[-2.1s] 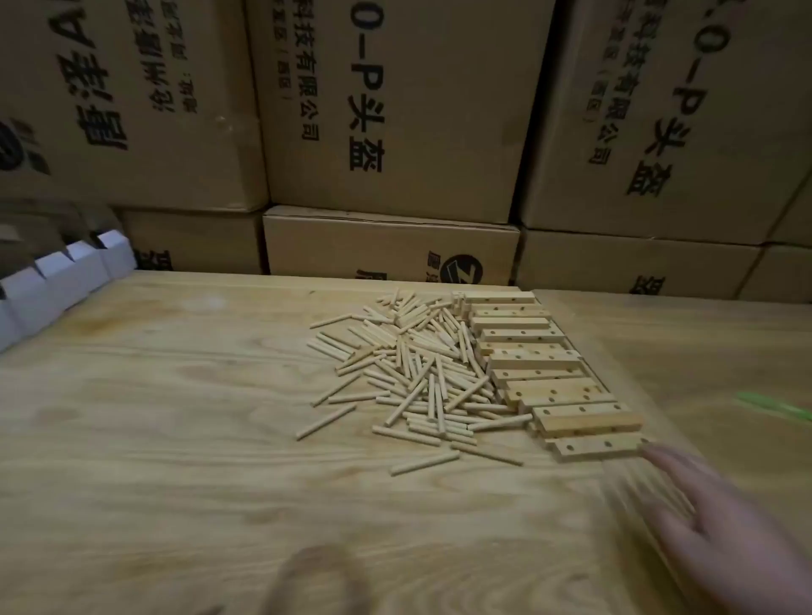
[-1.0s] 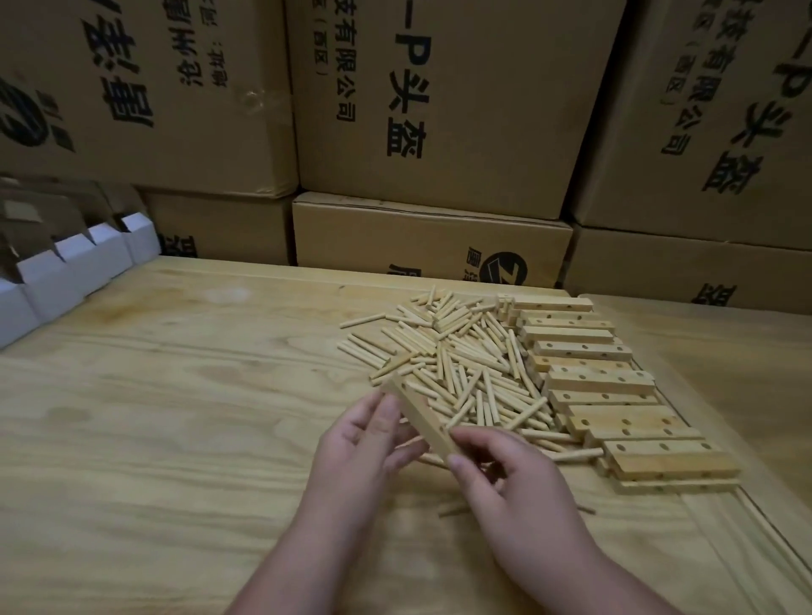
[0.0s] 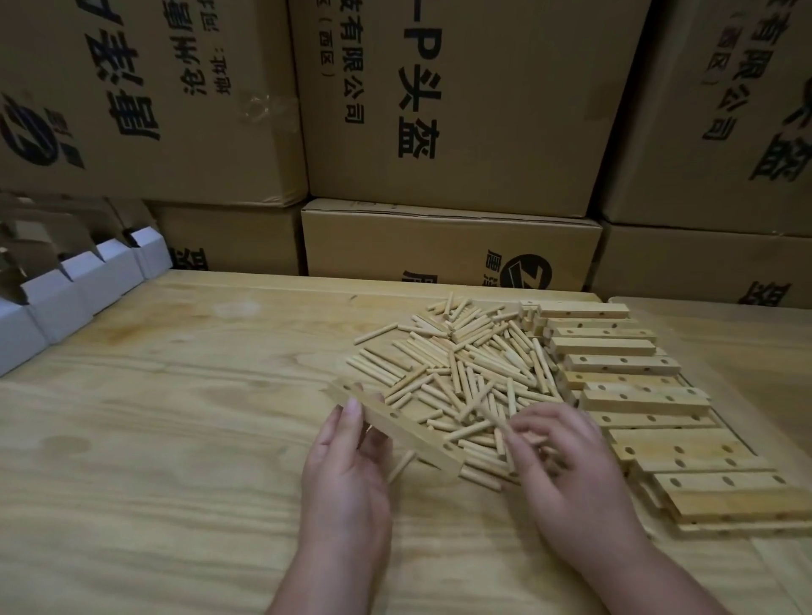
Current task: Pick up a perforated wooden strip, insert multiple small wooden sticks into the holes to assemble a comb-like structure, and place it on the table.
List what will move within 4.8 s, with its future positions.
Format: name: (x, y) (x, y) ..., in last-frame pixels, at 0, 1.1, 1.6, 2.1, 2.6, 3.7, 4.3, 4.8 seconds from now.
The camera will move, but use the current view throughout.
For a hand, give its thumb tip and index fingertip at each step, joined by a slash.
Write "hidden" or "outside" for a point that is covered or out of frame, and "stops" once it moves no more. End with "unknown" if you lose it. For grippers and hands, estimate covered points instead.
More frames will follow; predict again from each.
pale perforated wooden strip: (400, 427) (415, 471) (448, 409) (427, 457) (421, 460) (435, 466) (435, 470) (448, 464)
small wooden stick: (500, 425) (456, 411) (478, 421) (509, 380) (475, 406) (495, 398) (491, 408) (497, 399)
left hand: (359, 404)/(370, 392) (441, 441)/(469, 407) (440, 408)/(453, 388) (435, 414)/(452, 407) (430, 398)/(445, 408) (453, 413)/(463, 414) (455, 416)/(459, 407) (468, 421)/(465, 411)
right hand: (509, 434)/(500, 431) (451, 457)/(437, 387) (445, 458)/(454, 417) (498, 416)/(506, 396) (484, 423)/(480, 408) (503, 407)/(496, 401) (505, 410)/(494, 409) (514, 392)/(501, 399)

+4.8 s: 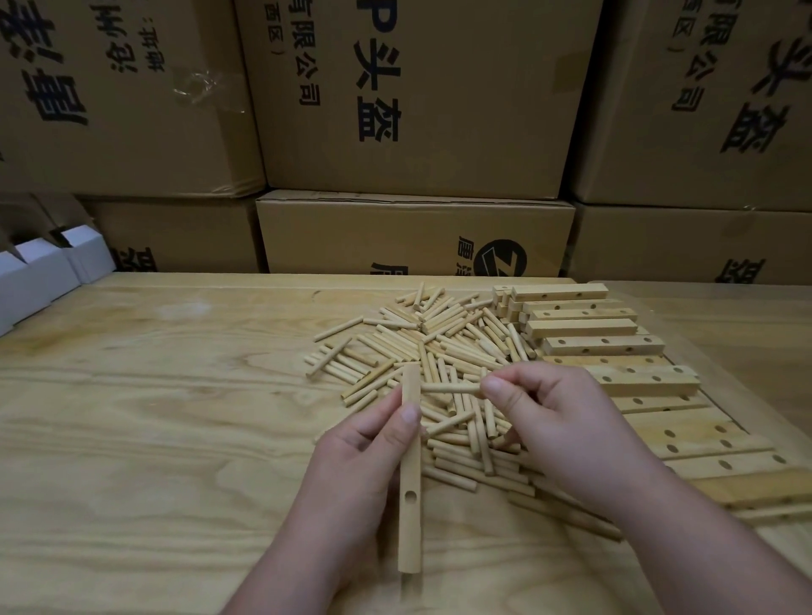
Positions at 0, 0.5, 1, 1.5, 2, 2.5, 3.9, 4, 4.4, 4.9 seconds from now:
pale perforated wooden strip: (410, 467) (369, 416) (370, 420) (369, 430) (369, 428) (369, 428) (381, 431) (383, 431) (364, 424) (362, 424)
small wooden stick: (464, 387) (422, 341) (415, 340) (407, 345) (411, 345) (412, 348) (436, 359) (441, 362) (407, 344) (402, 343)
small wooden stick: (482, 441) (482, 441) (485, 419) (444, 377) (424, 411) (422, 422) (429, 423) (430, 426) (418, 401) (415, 399)
small wooden stick: hidden hidden hidden hidden hidden hidden (482, 384) (482, 384) (485, 391) (488, 399)
left hand: (429, 414)/(430, 405) (369, 389)/(403, 393) (361, 395)/(397, 389) (358, 398)/(395, 393) (357, 391)/(391, 394) (357, 391)/(388, 390) (376, 391)/(403, 393) (377, 391)/(404, 392) (352, 388)/(385, 379) (348, 388)/(383, 380)
right hand: (483, 378)/(469, 386) (473, 406)/(498, 423) (492, 447)/(530, 470) (460, 409)/(468, 404) (457, 420)/(455, 406) (451, 449)/(447, 426) (452, 424)/(446, 420) (451, 422)/(444, 426) (473, 384)/(469, 411) (473, 431)/(499, 454)

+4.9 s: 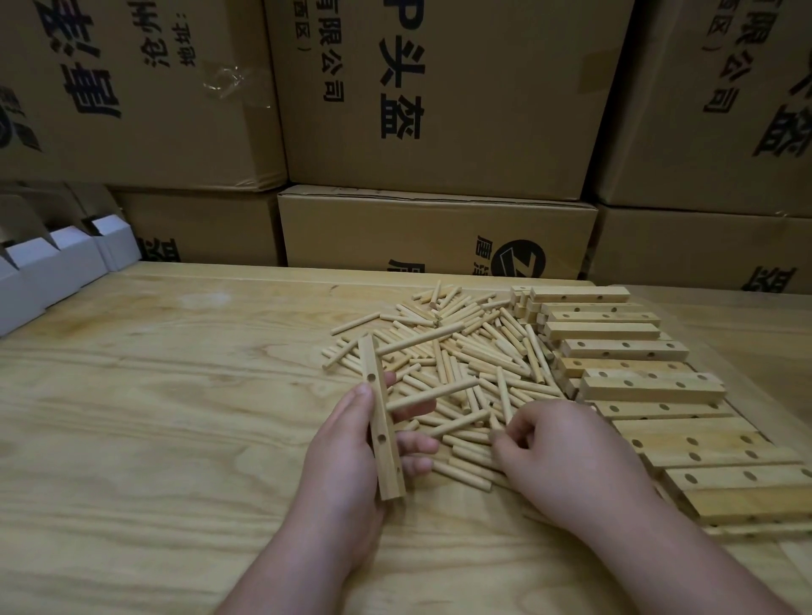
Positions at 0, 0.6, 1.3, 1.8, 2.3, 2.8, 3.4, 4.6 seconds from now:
pale perforated wooden strip: (379, 417) (368, 410) (362, 406) (360, 404) (359, 406) (367, 406) (382, 406) (389, 402)
small wooden stick: (421, 339) (388, 322) (394, 321) (395, 322) (397, 325) (383, 317) (395, 315) (409, 308)
small wooden stick: (433, 394) (404, 377) (409, 378) (411, 378) (411, 381) (406, 366) (419, 360) (436, 364)
small wooden stick: (505, 398) (473, 370) (432, 445) (429, 439) (427, 446) (435, 428) (451, 417) (468, 427)
left hand: (366, 381)/(401, 375) (346, 376)/(387, 365) (344, 373)/(379, 358) (347, 371)/(379, 355) (349, 374)/(381, 358) (351, 371)/(384, 355) (375, 372)/(397, 356) (394, 380)/(401, 347)
right hand: (489, 429)/(514, 454) (494, 393)/(497, 382) (473, 441)/(468, 431) (462, 431)/(451, 410) (458, 441)/(451, 433) (450, 439)/(442, 401) (446, 421)/(434, 429) (455, 415)/(469, 437)

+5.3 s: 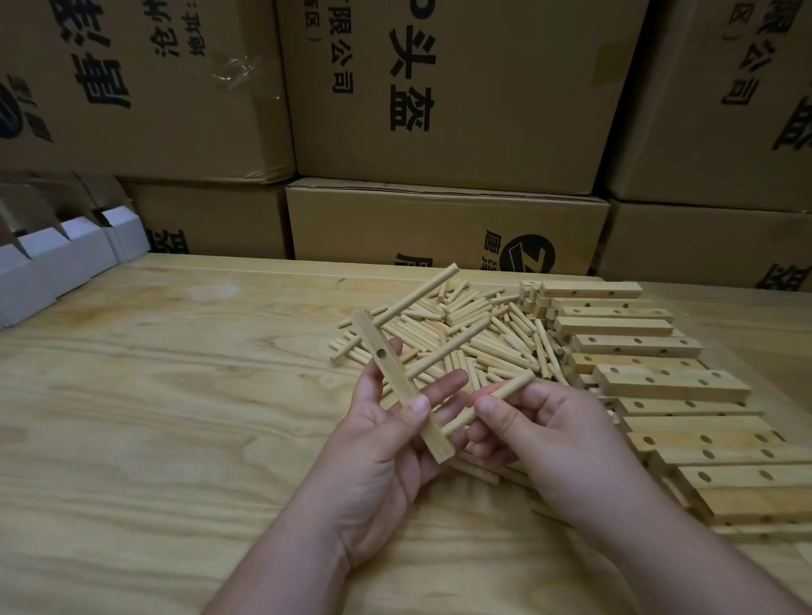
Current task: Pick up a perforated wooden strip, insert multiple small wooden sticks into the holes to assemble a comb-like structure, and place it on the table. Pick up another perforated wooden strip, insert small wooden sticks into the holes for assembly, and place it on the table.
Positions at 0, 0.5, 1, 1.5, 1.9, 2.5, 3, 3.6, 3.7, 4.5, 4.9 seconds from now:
pale perforated wooden strip: (402, 385) (410, 386) hidden hidden hidden hidden hidden (334, 282) stops
small wooden stick: (415, 294) (411, 301) hidden hidden hidden hidden hidden (303, 253) stops
small wooden stick: (448, 347) (459, 345) hidden hidden hidden hidden hidden (333, 255) stops
small wooden stick: (488, 403) (506, 387) hidden hidden hidden hidden hidden (363, 257) stops
darker perforated wooden strip: (765, 503) (765, 503) (765, 503) (765, 503) (765, 503) (765, 503) (765, 503) (765, 503) (765, 503) (733, 502) (718, 501)
left hand: (440, 409)/(405, 336) (447, 413)/(430, 354) unknown
right hand: (477, 402)/(468, 407) (452, 440)/(448, 425) unknown

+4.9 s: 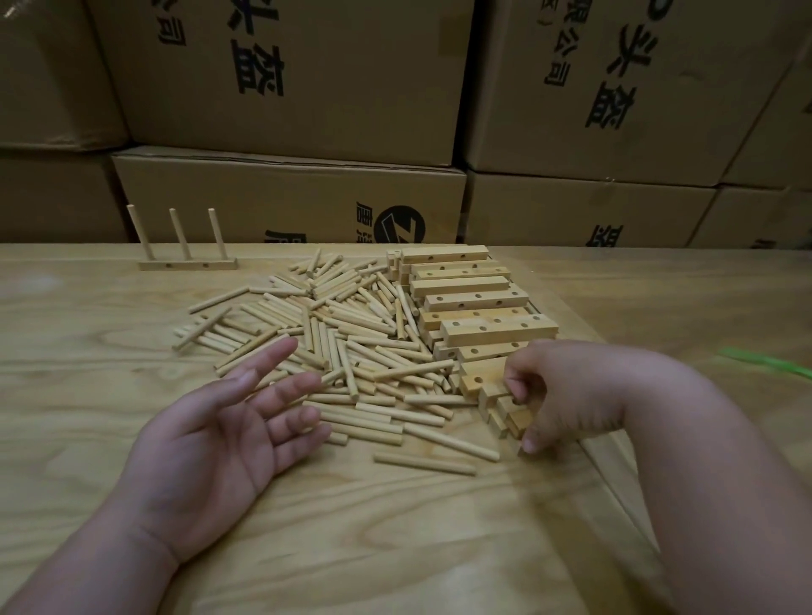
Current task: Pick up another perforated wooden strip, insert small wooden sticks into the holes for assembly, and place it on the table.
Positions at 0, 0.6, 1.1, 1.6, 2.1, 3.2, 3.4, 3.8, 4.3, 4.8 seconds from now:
darker perforated wooden strip: (527, 420) (461, 390) (300, 411) (306, 414) (320, 399) (306, 402) (310, 376) (273, 428) (281, 447) (292, 453)
small wooden stick: hidden hidden (391, 372) (398, 371) hidden (359, 334) (378, 323) (349, 340) (341, 373) (346, 373)
left hand: (258, 386)/(303, 341) (282, 408)/(331, 354) (292, 392)/(328, 364) (298, 408)/(329, 363) (300, 389)/(306, 341) (285, 378)/(340, 372) (259, 360)/(325, 360) (246, 345)/(291, 373) (271, 354)/(319, 372) (294, 368)/(330, 371)
right hand: (522, 453)/(522, 405) (415, 362)/(421, 331) (386, 336)/(382, 316) (417, 370)/(401, 361) (387, 360)/(369, 359) (343, 394)/(335, 345) (334, 406)/(342, 386) (368, 379)/(334, 367) (360, 382)/(349, 363) (362, 375)/(353, 360)

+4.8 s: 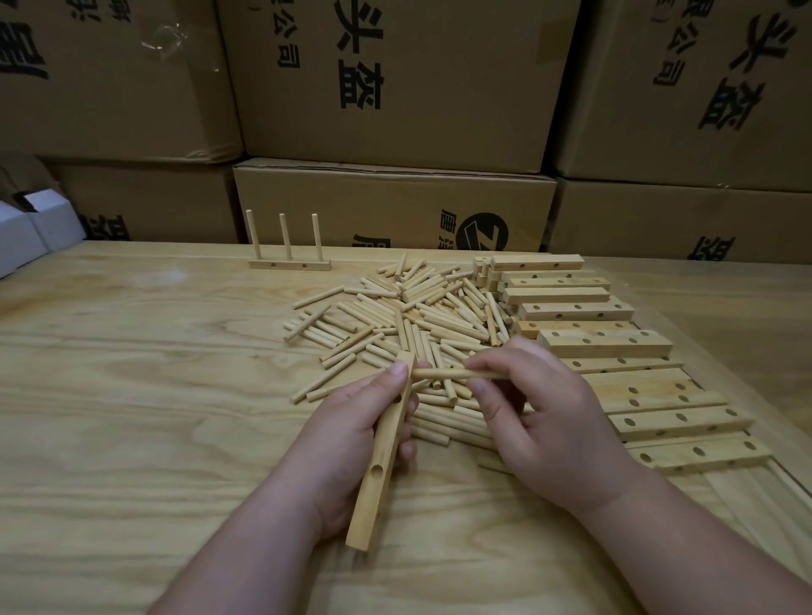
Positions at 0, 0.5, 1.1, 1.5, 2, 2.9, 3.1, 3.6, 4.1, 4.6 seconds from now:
darker perforated wooden strip: (383, 449) (386, 448) (364, 415) (316, 406) (316, 400) (351, 404) (355, 406) (355, 407) (355, 407) (377, 418)
small wooden stick: (462, 374) (460, 377) (399, 316) (326, 299) (328, 298) (402, 331) (408, 336) (408, 333) (407, 331) (439, 350)
small wooden stick: hidden (419, 432) (419, 432) (408, 430) (411, 409) (404, 389) (405, 390) (407, 395) (406, 393) (426, 417)
left hand: (413, 366)/(440, 371) (402, 372)/(443, 370) (367, 354)/(397, 344) (313, 344)/(340, 326) (306, 337)/(332, 322) (349, 336)/(363, 340) (351, 337)/(359, 333) (350, 337)/(360, 333) (350, 338)/(365, 341) (377, 349)/(385, 331)
right hand: (477, 378)/(465, 363) (468, 380)/(462, 370) (444, 403)/(434, 363) (424, 451)/(424, 425) (445, 425)/(447, 425) (456, 393)/(441, 378) (461, 389)/(446, 374) (460, 388)/(448, 378) (446, 398)/(442, 379) (426, 433)/(413, 413)

